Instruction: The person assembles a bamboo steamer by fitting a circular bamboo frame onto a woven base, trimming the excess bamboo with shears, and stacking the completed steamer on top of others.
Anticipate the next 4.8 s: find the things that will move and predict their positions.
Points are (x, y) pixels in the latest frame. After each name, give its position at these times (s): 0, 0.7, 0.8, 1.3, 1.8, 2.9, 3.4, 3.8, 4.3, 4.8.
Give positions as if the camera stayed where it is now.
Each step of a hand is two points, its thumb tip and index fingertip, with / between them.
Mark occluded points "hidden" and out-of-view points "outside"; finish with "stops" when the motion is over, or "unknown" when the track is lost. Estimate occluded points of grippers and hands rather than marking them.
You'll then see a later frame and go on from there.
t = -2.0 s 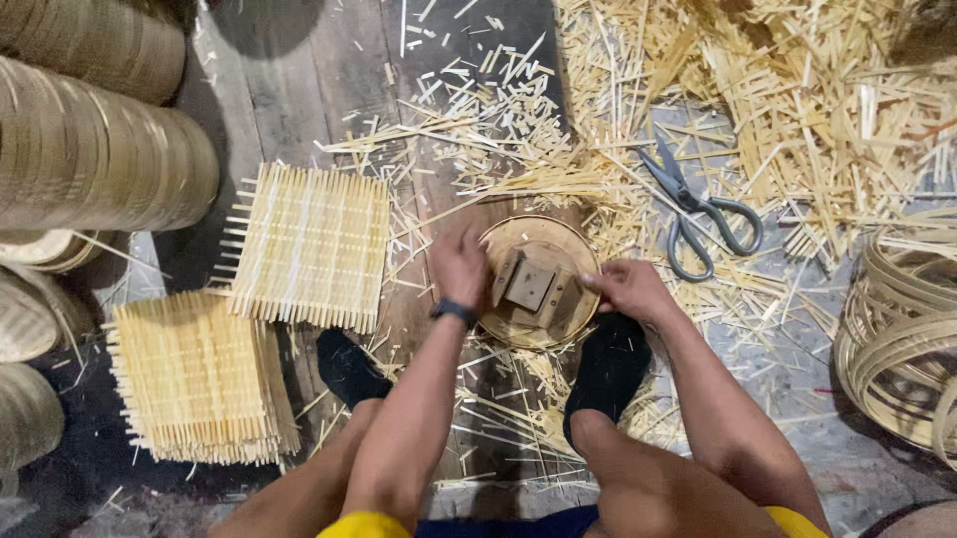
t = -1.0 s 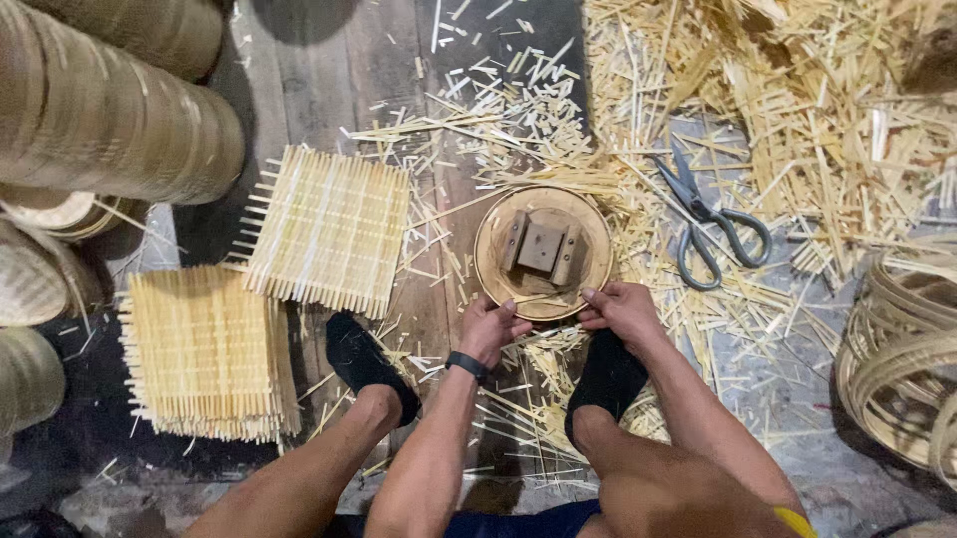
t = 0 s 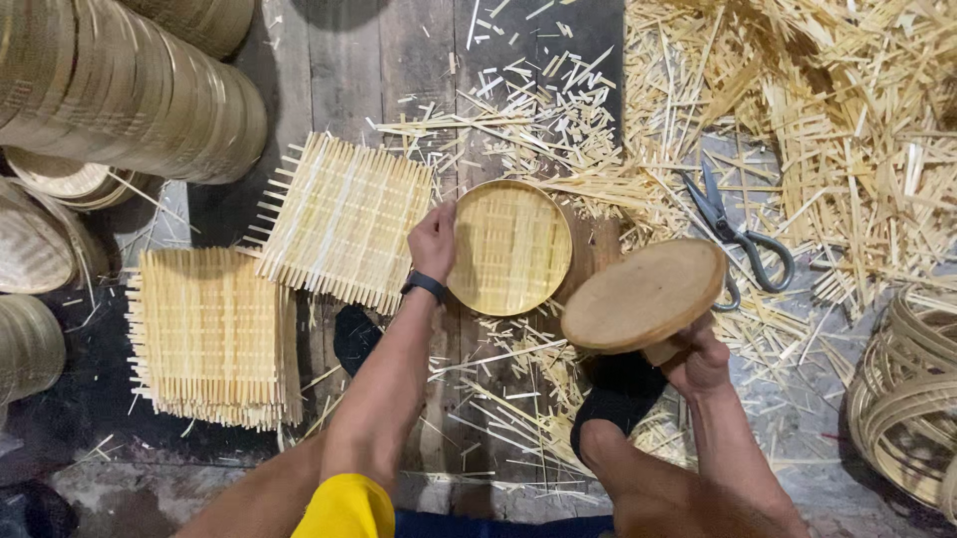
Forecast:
round wooden mold with block handle: (644, 296) (633, 346) (632, 340) (561, 263) (578, 287) hidden hidden hidden hidden hidden
round woven bamboo steamer tray: (507, 248) (411, 44) (403, 26) (423, 38) stops
woven bamboo mat: (345, 221) (345, 221) (345, 221) (345, 221) (346, 210) (539, 266) (556, 259) stops
circular bamboo frame ring: hidden hidden hidden hidden hidden hidden outside outside outside (581, 363)
left hand: (452, 201)/(446, 198) (417, 120)/(433, 108) (411, 102)/(424, 89) (432, 244)/(374, 196) (357, 251)/(313, 275) (474, 274)/(460, 269) (438, 246)/(412, 233) (442, 222)/(420, 207) (551, 224)/(539, 184) (552, 256)/(562, 279)
right hand: (694, 326)/(657, 282) (669, 373)/(657, 328) (668, 372)/(658, 323) (599, 292)/(594, 272) (626, 287)/(651, 264) (602, 269)/(624, 248) outside outside outside (572, 294)/(581, 268)

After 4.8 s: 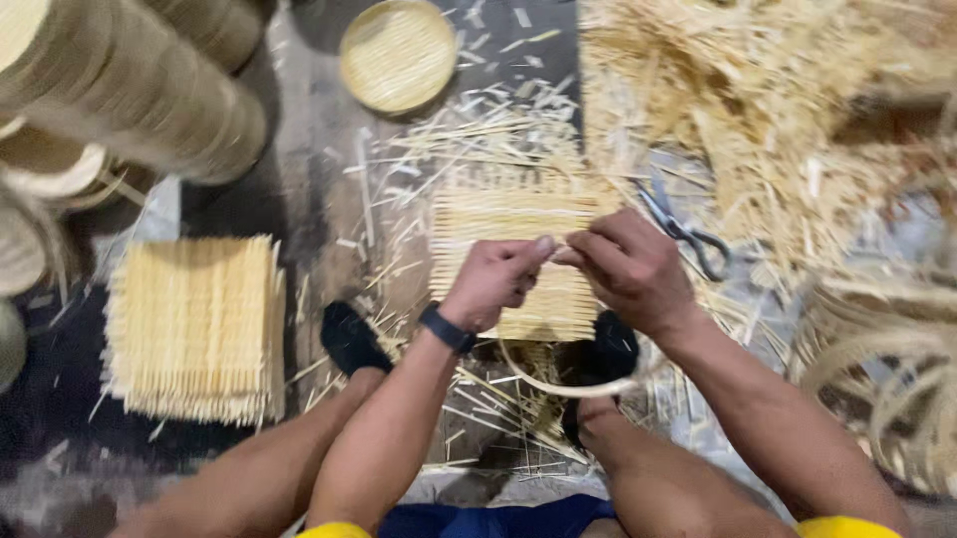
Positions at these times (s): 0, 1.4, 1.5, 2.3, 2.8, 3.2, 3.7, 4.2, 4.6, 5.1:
woven bamboo mat: (513, 262) (513, 262) (513, 262) (513, 262) (513, 262) (513, 262) (533, 252) (540, 250) (534, 258) (564, 215)
circular bamboo frame ring: (576, 321) (557, 264) (551, 265) (538, 258) (539, 266) (540, 261) (536, 257) (539, 253) (534, 258) (564, 215)
left hand: (544, 237)/(552, 261) (474, 195)/(472, 228) (468, 197)/(473, 228) (475, 258)/(468, 248) (478, 264)/(472, 256) (479, 263)/(472, 258) (502, 222)/(494, 202) (531, 196)/(532, 193) (528, 192)/(524, 196) (542, 227)/(544, 203)
right hand: (566, 261)/(574, 236) (636, 162)/(632, 197) (628, 169)/(619, 200) (600, 249)/(610, 242) (600, 252)/(610, 245) (595, 251)/(604, 245) (496, 318)/(504, 252) (519, 288)/(540, 257) (551, 194)/(561, 231) (758, 230)/(781, 251)

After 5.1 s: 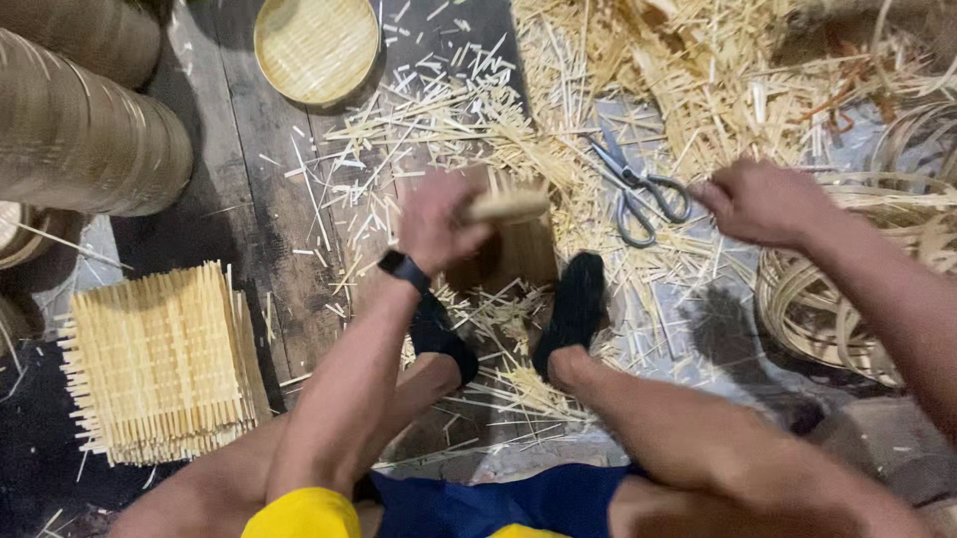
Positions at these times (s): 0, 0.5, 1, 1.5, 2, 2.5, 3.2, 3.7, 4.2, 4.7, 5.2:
round wooden mold with block handle: (501, 212) (479, 245) (514, 244) (504, 245) (508, 248) (510, 247) (511, 252) (500, 250) (502, 253) (503, 261) (504, 248)
woven bamboo mat: (501, 203) (484, 243) (515, 239) (506, 241) (509, 243) (512, 242) (512, 248) (501, 245) (505, 248) (506, 256) (509, 243)
circular bamboo frame ring: (501, 203) (479, 245) (511, 243) (503, 245) (506, 247) (509, 247) (509, 253) (498, 251) (502, 253) (502, 261) (505, 248)
large metal shears: (634, 182) (633, 196) (659, 239) (579, 208) (585, 208) (565, 208) (573, 204) (578, 201) (568, 211) (556, 212) (555, 207)
left hand: (483, 218)/(480, 193) (474, 279)/(450, 234) (544, 283)/(545, 219) (535, 261)/(503, 218) (527, 285)/(522, 235) (539, 252)/(483, 211) (516, 270)/(483, 203) (537, 240)/(491, 213) (533, 279)/(520, 227) (524, 291)/(529, 249) (536, 261)/(493, 204)
right hand: (700, 188)/(728, 204) (646, 248)/(667, 222) (642, 264)/(659, 268) (589, 226)/(613, 215) (594, 222)/(614, 203) (594, 225)/(617, 212) (590, 219)/(614, 202) (586, 226)/(621, 207) (581, 227)/(603, 209) (581, 224)/(604, 208) (593, 221)/(605, 208)

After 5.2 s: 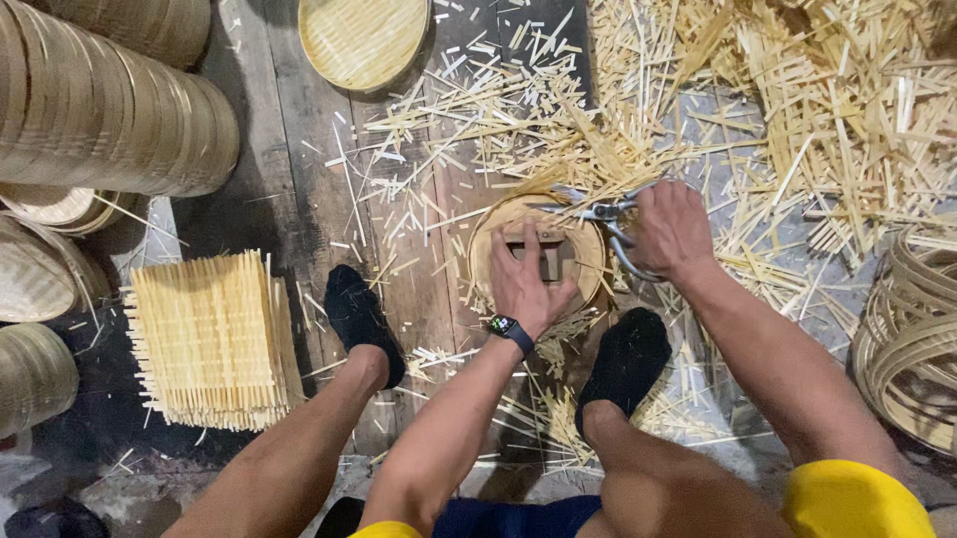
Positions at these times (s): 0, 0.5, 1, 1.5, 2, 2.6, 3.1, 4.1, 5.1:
round wooden mold with block handle: (537, 259) (540, 261) (539, 265) (540, 263) (554, 278) (557, 280) (555, 258) (573, 274) (672, 292)
woven bamboo mat: (537, 260) (539, 263) (537, 265) (540, 263) (559, 274) (558, 277) (557, 259) (555, 253) (493, 236)
circular bamboo frame ring: (537, 260) (539, 263) (537, 265) (540, 263) (559, 274) (558, 277) (557, 259) (555, 253) (493, 236)
large metal shears: (604, 212) (628, 218) (643, 207) (684, 191) (733, 202) stops
left hand: (571, 275)/(527, 211) (544, 306)/(556, 232) (583, 291)/(553, 223) (570, 287)/(570, 239) (546, 207)/(532, 212) (493, 276)/(487, 273) (518, 300)/(524, 302) (499, 240)/(511, 239) (511, 320)/(519, 289)
right hand: (648, 232)/(665, 217) (649, 229)/(669, 220) (650, 235)/(685, 235) (696, 220)/(714, 224) (612, 249)/(615, 257) (616, 281)/(620, 284) (606, 294)/(606, 298) (585, 281)/(601, 259) (704, 309)/(682, 287)

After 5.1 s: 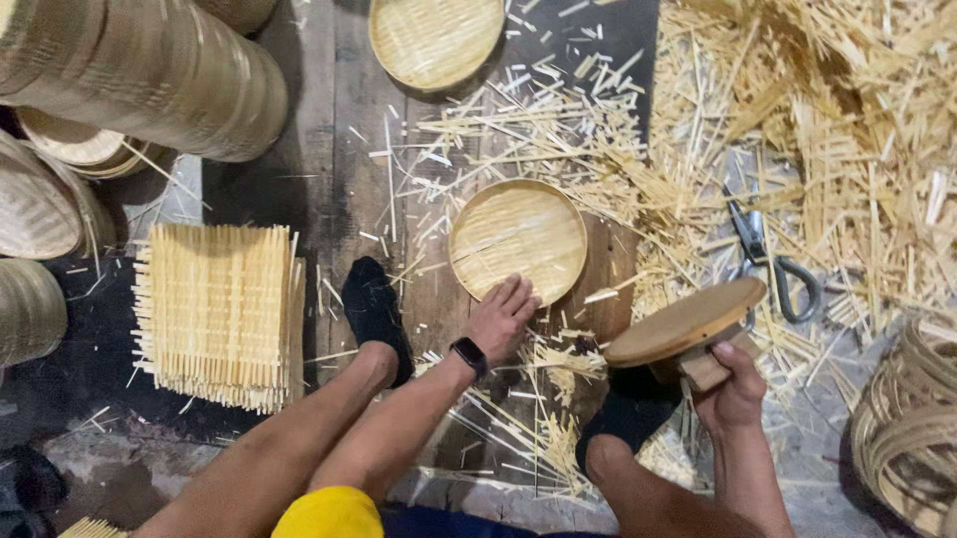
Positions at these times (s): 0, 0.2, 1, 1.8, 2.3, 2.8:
round wooden mold with block handle: (688, 326) (696, 329) (710, 339) (562, 254) (559, 252) hidden
woven bamboo mat: (517, 244) (509, 184) (421, 16) stops
circular bamboo frame ring: (517, 244) (509, 184) (421, 16) stops
woven bamboo mat: (215, 309) (215, 309) (215, 309) (215, 309) (151, 285) (548, 263)
left hand: (520, 329)/(532, 299) (485, 253)/(501, 240) (443, 99)/(438, 69) (314, 262)/(264, 238) (179, 262)/(184, 271) (538, 348)/(558, 328)
right hand: (719, 347)/(698, 322) (732, 348)/(710, 324) (748, 352)/(739, 322) (619, 300)/(606, 307) (629, 308)/(613, 311) (624, 280)/(633, 274)

